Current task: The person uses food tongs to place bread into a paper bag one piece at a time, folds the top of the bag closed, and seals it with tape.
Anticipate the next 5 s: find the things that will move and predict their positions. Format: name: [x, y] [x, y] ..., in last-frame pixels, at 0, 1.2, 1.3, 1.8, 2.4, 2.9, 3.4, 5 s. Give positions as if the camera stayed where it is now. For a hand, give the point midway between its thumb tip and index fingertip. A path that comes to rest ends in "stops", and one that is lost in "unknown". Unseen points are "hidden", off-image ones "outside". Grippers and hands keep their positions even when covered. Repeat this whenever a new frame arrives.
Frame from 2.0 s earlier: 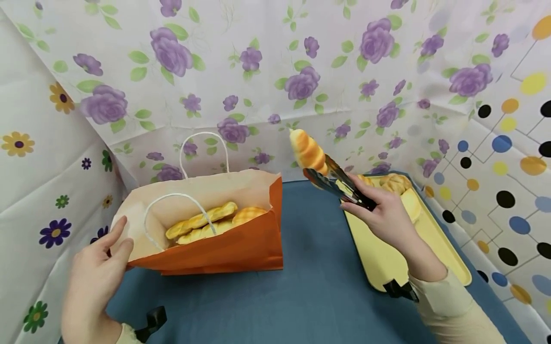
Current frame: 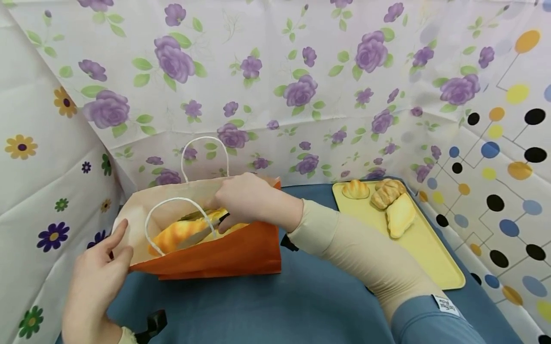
metal food tongs with black handle: [209, 227] [213, 216] [211, 216] [231, 191] [318, 194] [361, 206] [390, 212] [416, 233]
right hand: [215, 224] [213, 216] [215, 213] [234, 194] [314, 198] [358, 209] [386, 215] [415, 233]

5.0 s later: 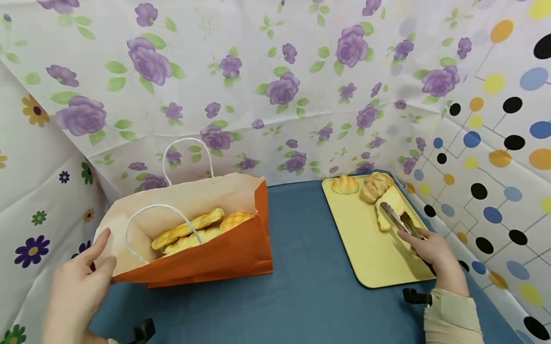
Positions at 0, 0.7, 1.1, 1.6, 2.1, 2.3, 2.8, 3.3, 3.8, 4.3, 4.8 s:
metal food tongs with black handle: [405, 226] [402, 225] [403, 224] [409, 219] [404, 208] [403, 204] [380, 191] [323, 176] [253, 179] [245, 191] [247, 193]
pale triangular bread slice: [391, 207] [387, 208] [386, 207] [394, 197] [392, 182] [390, 179] [359, 164] [280, 158] [200, 191] [217, 207] [224, 216]
right hand: [404, 226] [399, 226] [400, 226] [407, 222] [399, 214] [398, 210] [375, 196] [321, 179] [254, 179] [248, 187] [252, 189]

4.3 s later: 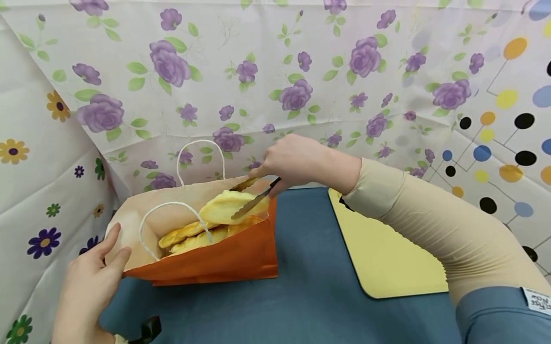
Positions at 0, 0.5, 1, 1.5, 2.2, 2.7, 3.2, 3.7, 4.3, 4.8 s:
metal food tongs with black handle: [257, 193] [258, 195] [244, 204] [239, 204] [243, 203] [247, 203] [244, 188] [284, 167] [358, 170] [387, 183]
pale triangular bread slice: [232, 207] [238, 216] [234, 223] [232, 224] [238, 221] stops
right hand: [259, 190] [263, 192] [247, 202] [245, 200] [251, 199] [253, 199] [244, 189] [286, 172] [357, 173] [383, 186]

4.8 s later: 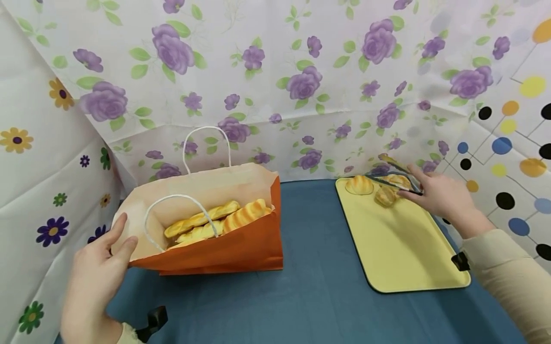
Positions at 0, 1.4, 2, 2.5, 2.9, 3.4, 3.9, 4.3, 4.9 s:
metal food tongs with black handle: [398, 177] [379, 179] [375, 180] [376, 179] [373, 178] [360, 171] [341, 153] [329, 148] [307, 145]
small striped bread roll: [359, 185] [359, 185] [359, 186] [358, 186] [353, 184] [334, 174] [309, 150] [294, 145] [270, 140]
right hand: [393, 180] [375, 177] [373, 176] [372, 176] [370, 178] [356, 170] [340, 155] [328, 149] [309, 147]

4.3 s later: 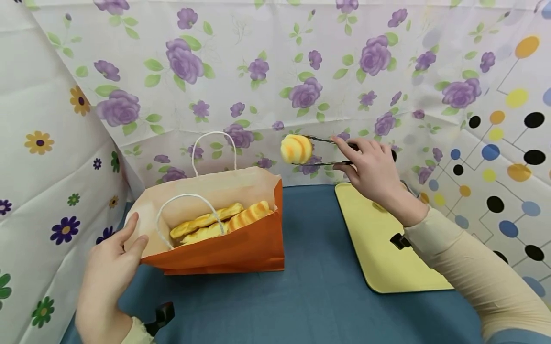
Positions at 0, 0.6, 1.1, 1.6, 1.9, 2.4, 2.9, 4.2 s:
metal food tongs with black handle: [329, 153] [308, 150] [265, 169] [223, 206] [212, 218] [212, 225] [211, 223] [280, 176]
small striped bread roll: [296, 149] [274, 144] [226, 173] [193, 214] [185, 227] [190, 238] stops
right hand: [328, 154] [310, 151] [264, 172] [223, 203] [215, 215] [221, 228] [221, 226] [283, 181]

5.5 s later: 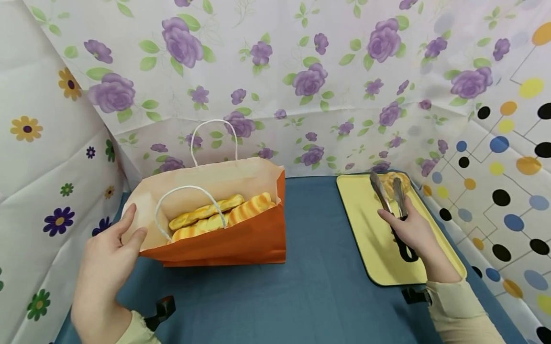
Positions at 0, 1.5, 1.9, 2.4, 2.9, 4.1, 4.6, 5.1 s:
metal food tongs with black handle: [393, 207] [390, 206] [389, 205] [391, 204] [391, 204] [392, 201] [385, 192] [372, 185]
golden twisted pastry: [389, 189] [390, 185] [390, 184] [389, 184] [390, 183] [387, 177] [377, 167] [356, 159]
right hand: [388, 201] [382, 203] [386, 201] [387, 202] [387, 202] [385, 199] [379, 190] [367, 185]

